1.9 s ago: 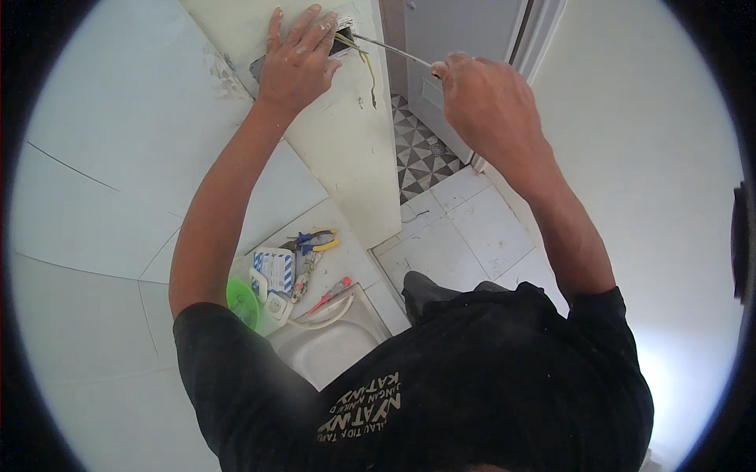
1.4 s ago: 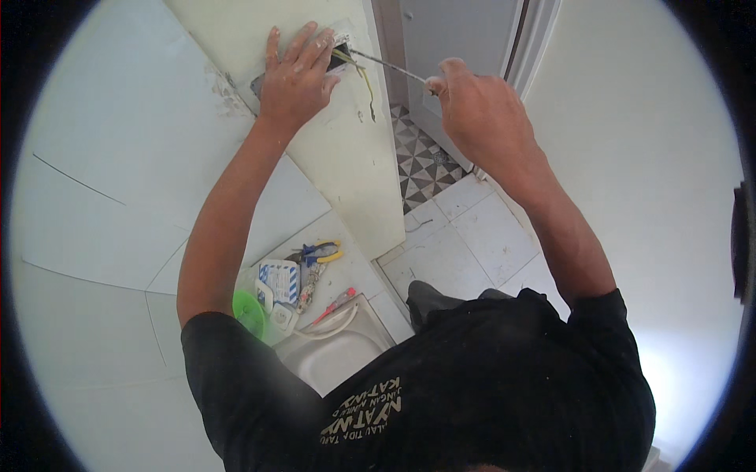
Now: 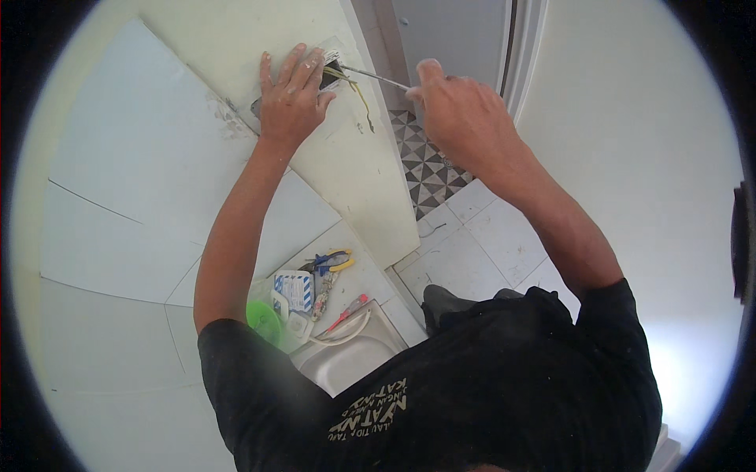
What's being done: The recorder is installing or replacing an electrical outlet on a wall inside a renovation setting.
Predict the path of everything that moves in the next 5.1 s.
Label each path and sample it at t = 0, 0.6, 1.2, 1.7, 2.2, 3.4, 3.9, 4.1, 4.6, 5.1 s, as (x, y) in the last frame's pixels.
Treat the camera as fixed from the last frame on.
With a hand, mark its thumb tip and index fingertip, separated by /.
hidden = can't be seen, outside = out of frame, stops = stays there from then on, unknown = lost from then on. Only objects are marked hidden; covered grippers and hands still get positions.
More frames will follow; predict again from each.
yellow and black screwdriver: (402, 86) (403, 89) (396, 111) (375, 109) (381, 107) (357, 100) (376, 115) (377, 119) (363, 115) (361, 105)
left hand: (328, 95)/(323, 60) (327, 95)/(322, 61) (308, 96)/(318, 63) (308, 96)/(319, 62) (308, 93)/(318, 64) (326, 92)/(321, 57) (339, 95)/(358, 81) (340, 90)/(349, 83) (333, 88)/(340, 84) (334, 84)/(340, 80)
right hand: (439, 109)/(437, 96) (427, 98)/(429, 85) (429, 126)/(428, 122) (409, 127)/(407, 121) (415, 123)/(412, 117) (376, 112)/(382, 98) (368, 107)/(364, 112) (379, 113)/(375, 115) (400, 136)/(393, 116) (407, 138)/(410, 126)

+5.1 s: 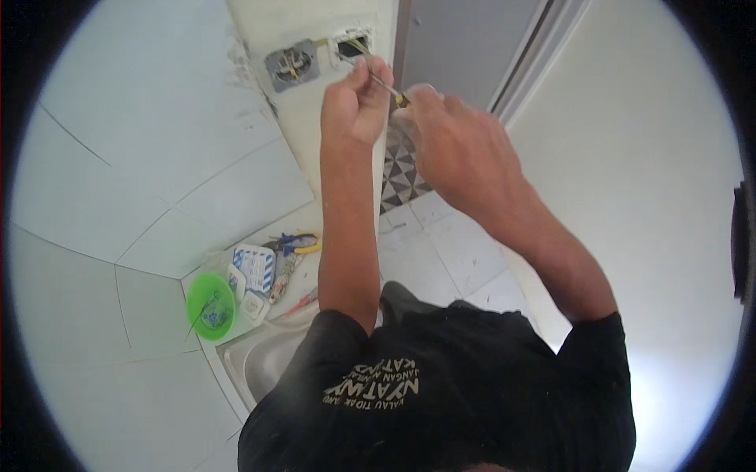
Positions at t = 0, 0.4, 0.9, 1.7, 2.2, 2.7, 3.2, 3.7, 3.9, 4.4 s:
yellow and black screwdriver: (391, 91) (391, 95) (404, 99) (379, 96) (385, 84) (435, 98) (436, 95) (434, 92) (430, 80) (428, 79)
left hand: (357, 64)/(364, 62) (352, 59)/(357, 59) (351, 62)/(356, 60) (341, 62)/(347, 62) (345, 63)/(349, 62) (396, 69)/(404, 67) (396, 70)/(408, 69) (389, 67)/(398, 67) (388, 60)/(397, 61) (385, 67)/(395, 64)
right hand: (428, 137)/(433, 126) (431, 141)/(436, 125) (425, 139)/(438, 123) (399, 129)/(397, 107) (414, 129)/(414, 117) (467, 139)/(456, 108) (465, 129)/(451, 98) (452, 129)/(444, 102) (456, 101)/(450, 91) (454, 113)/(459, 98)

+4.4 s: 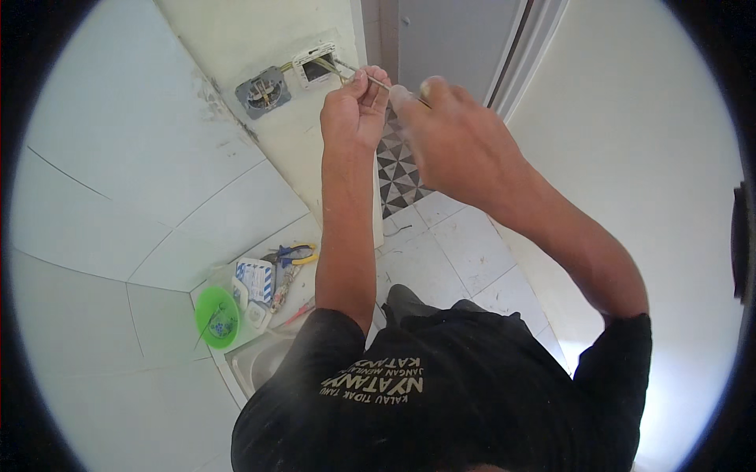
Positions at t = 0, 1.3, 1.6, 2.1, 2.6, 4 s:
yellow and black screwdriver: (386, 87) (383, 87) (400, 87) (403, 40) (328, 34) (435, 114)
left hand: (357, 75)/(366, 70) (348, 68)/(363, 67) (358, 68)/(371, 67) (309, 82)/(294, 88) (305, 80)/(290, 75) (318, 82)/(303, 85)
right hand: (416, 120)/(422, 102) (405, 116)/(404, 123) (429, 118)/(427, 101) (392, 75)/(409, 63) (330, 62)/(345, 46) (441, 143)/(454, 138)

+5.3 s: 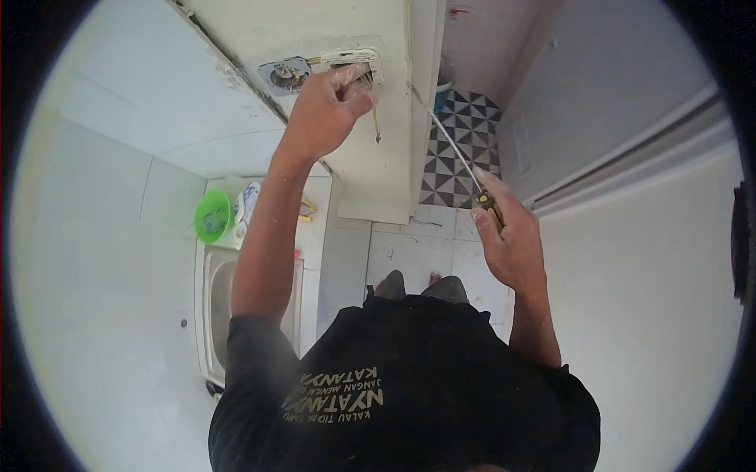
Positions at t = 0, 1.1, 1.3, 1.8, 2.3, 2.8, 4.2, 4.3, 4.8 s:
yellow and black screwdriver: (463, 162) (396, 36) (400, 31) (342, 179) (299, 233) (303, 232) (300, 237) (300, 237) (307, 240)
left hand: (373, 99)/(369, 84) (360, 67)/(343, 59) (349, 74)/(333, 70) (325, 246)/(321, 244) (305, 280)/(303, 281) (300, 285)/(299, 286) (245, 237)/(238, 244) (251, 231)/(242, 238) (245, 237)/(245, 239)
right hand: (478, 215)/(480, 176) (383, 61)/(407, 50) (389, 62)/(410, 56) (351, 225)/(349, 215) (317, 232)/(309, 226) (320, 239)/(317, 232) (317, 240)/(314, 230) (318, 239)/(315, 232) (324, 243)/(320, 233)

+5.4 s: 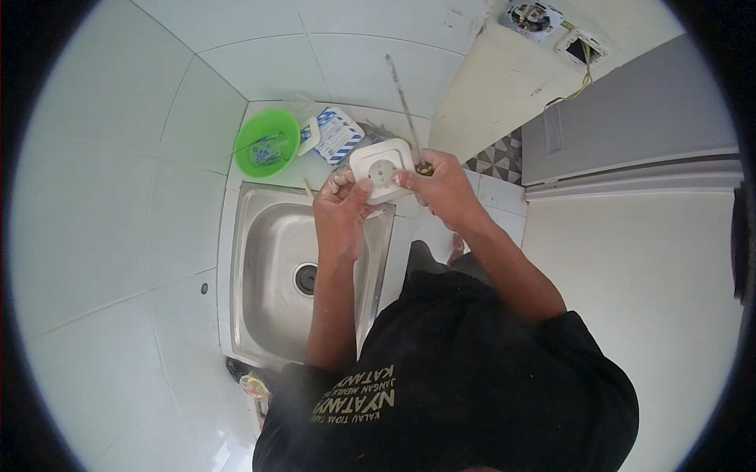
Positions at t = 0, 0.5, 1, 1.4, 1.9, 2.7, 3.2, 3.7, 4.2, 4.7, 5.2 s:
yellow and black screwdriver: (411, 127) (450, 113) (457, 121) (497, 106) (581, 34) (576, 17) (572, 16) (570, 13) (569, 14) (569, 20) (563, 125)
white square socket cover: (382, 171) (408, 166) (435, 170) (455, 162) (517, 52) (520, 26) (517, 26) (516, 23) (523, 17) (524, 18) (516, 19)
left hand: (363, 179)/(360, 175) (380, 166)/(378, 169) (416, 174)/(407, 151) (438, 171)/(429, 159) (493, 62)/(482, 57) (495, 35)/(481, 33) (491, 34)/(479, 33) (492, 31)/(479, 31) (500, 21)/(495, 13) (498, 13)/(515, 4) (505, 42)/(511, 14)
right hand: (394, 176)/(398, 169) (426, 170)/(429, 166) (454, 176)/(464, 167) (471, 163)/(484, 151) (538, 61)/(554, 59) (540, 35)/(554, 29) (534, 35)/(549, 29) (533, 34)/(551, 32) (534, 32)/(551, 35) (536, 38)/(550, 50) (550, 163)/(549, 136)

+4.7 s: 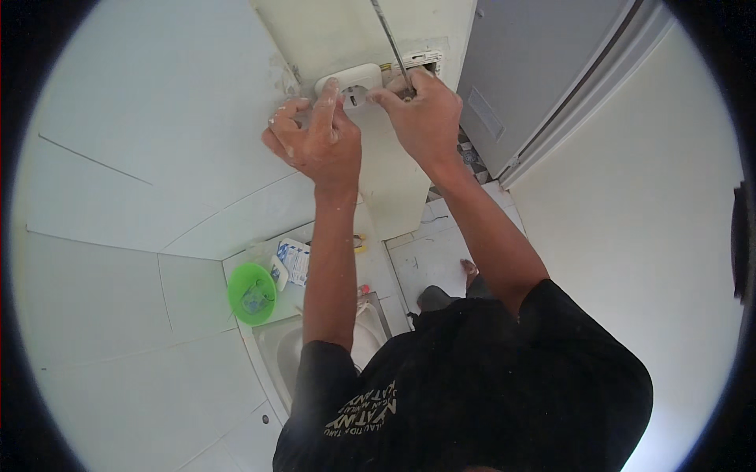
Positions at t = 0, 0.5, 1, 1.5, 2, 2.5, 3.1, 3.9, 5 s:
yellow and black screwdriver: (392, 47) (452, 155) (433, 169) (421, 166) (416, 161) (417, 162) (406, 169) stops
left hand: (331, 101)/(333, 87) (361, 115)/(343, 90) (359, 112)/(341, 93) (360, 108)/(331, 91) (357, 107)/(335, 89) (356, 107)/(336, 90) (367, 140)/(354, 119) (374, 122)/(389, 119) (381, 121)/(395, 126)
right hand: (377, 94)/(398, 93) (459, 203)/(447, 175) (464, 222)/(459, 188) (445, 212)/(441, 179) (440, 208)/(436, 176) (439, 208)/(437, 175) (427, 210)/(430, 180) (423, 232)/(415, 184) (423, 225)/(435, 180)

